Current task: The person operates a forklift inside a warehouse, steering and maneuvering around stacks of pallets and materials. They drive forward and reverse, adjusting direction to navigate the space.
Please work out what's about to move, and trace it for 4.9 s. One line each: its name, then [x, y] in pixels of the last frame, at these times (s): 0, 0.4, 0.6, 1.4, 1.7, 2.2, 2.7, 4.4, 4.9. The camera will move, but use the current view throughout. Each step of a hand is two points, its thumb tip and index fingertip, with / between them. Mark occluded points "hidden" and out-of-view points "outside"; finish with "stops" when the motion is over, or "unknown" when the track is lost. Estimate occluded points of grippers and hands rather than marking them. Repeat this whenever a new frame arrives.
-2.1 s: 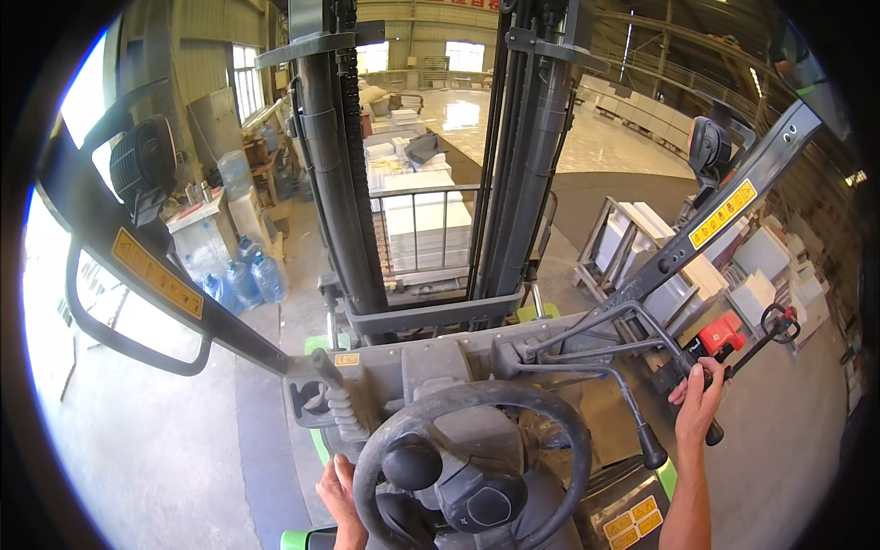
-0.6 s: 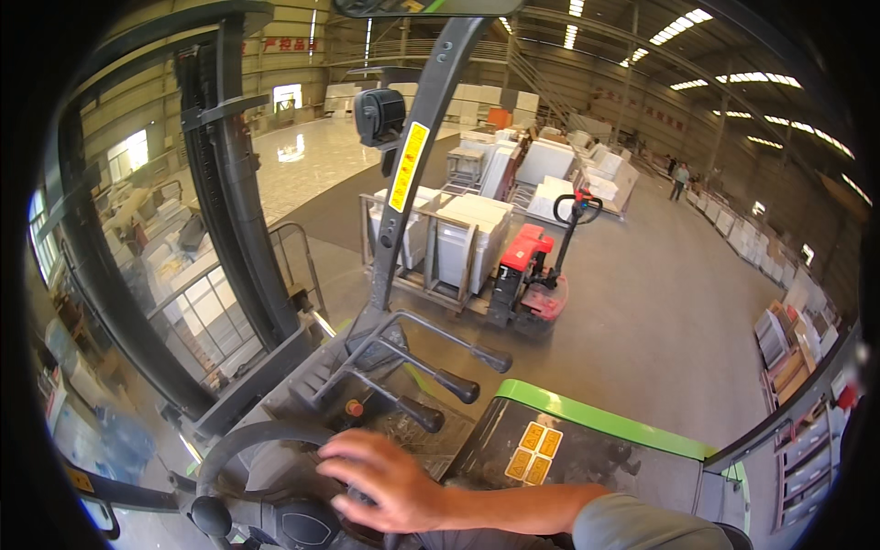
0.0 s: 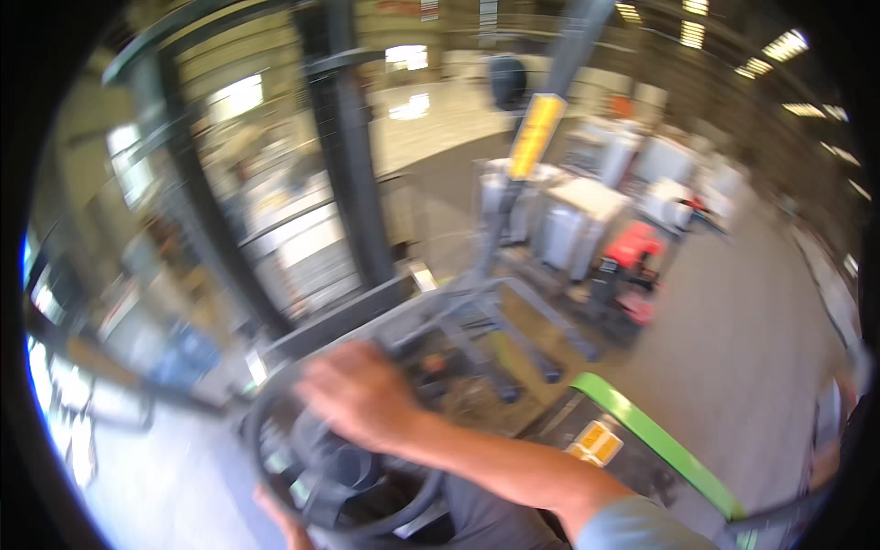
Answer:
black steering wheel: [346, 447] [389, 459] [387, 457] [383, 457] [393, 478] [392, 479] [367, 470] hidden hidden
green forklift: [364, 378] [298, 455] [300, 446] [288, 450] [280, 485] [288, 499] [282, 455] [332, 525] outside
left hand: [251, 481]/[267, 485] [277, 493]/[295, 499] [279, 492]/[297, 498] [274, 494]/[295, 498] [288, 497]/[306, 501] [294, 498]/[309, 501] [273, 493]/[293, 497] [311, 488]/[324, 493] [328, 472]/[340, 475]
right hand: [328, 407]/[320, 395] outside outside outside [281, 541]/[268, 540] [316, 434]/[308, 428] [286, 430]/[272, 428] unknown

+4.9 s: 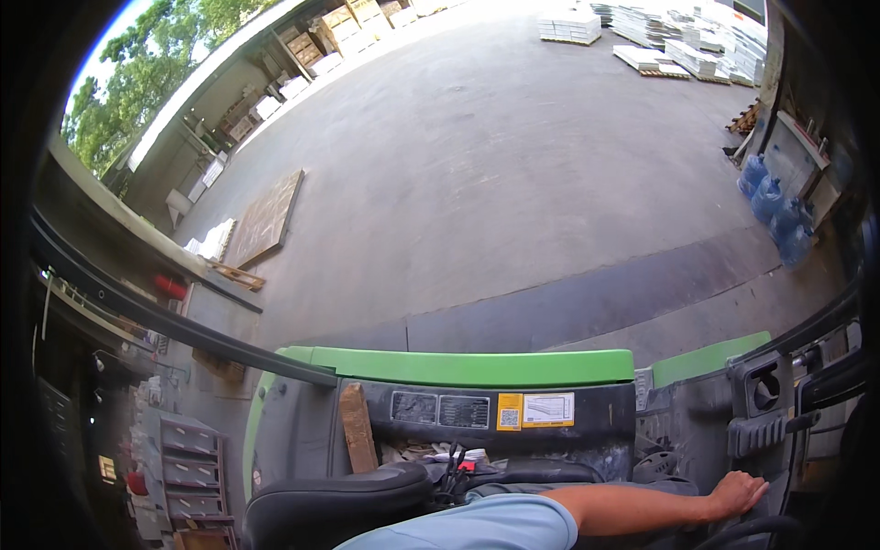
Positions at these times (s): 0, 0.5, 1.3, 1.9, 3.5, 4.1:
black steering wheel: hidden [761, 532] [770, 533] hidden outside [768, 531]
green forklift: [633, 433] [804, 451] [819, 468] [799, 464] [748, 451] [801, 479]
left hand: [763, 486]/[751, 490] [773, 435]/[758, 447] [776, 430]/[760, 443] [774, 430]/[760, 442] [765, 472]/[753, 475] [792, 421]/[772, 429]

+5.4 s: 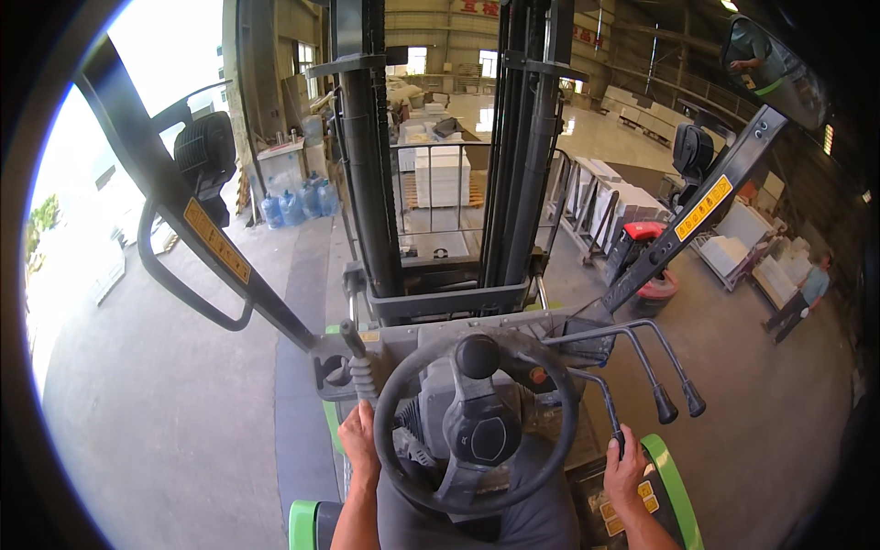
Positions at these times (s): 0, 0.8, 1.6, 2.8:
short black lift lever: [619, 443] [622, 448] [623, 454] [631, 391]
right hand: [615, 442]/[624, 427] [617, 448]/[627, 433] [620, 456]/[628, 442] [468, 376]/[477, 322]

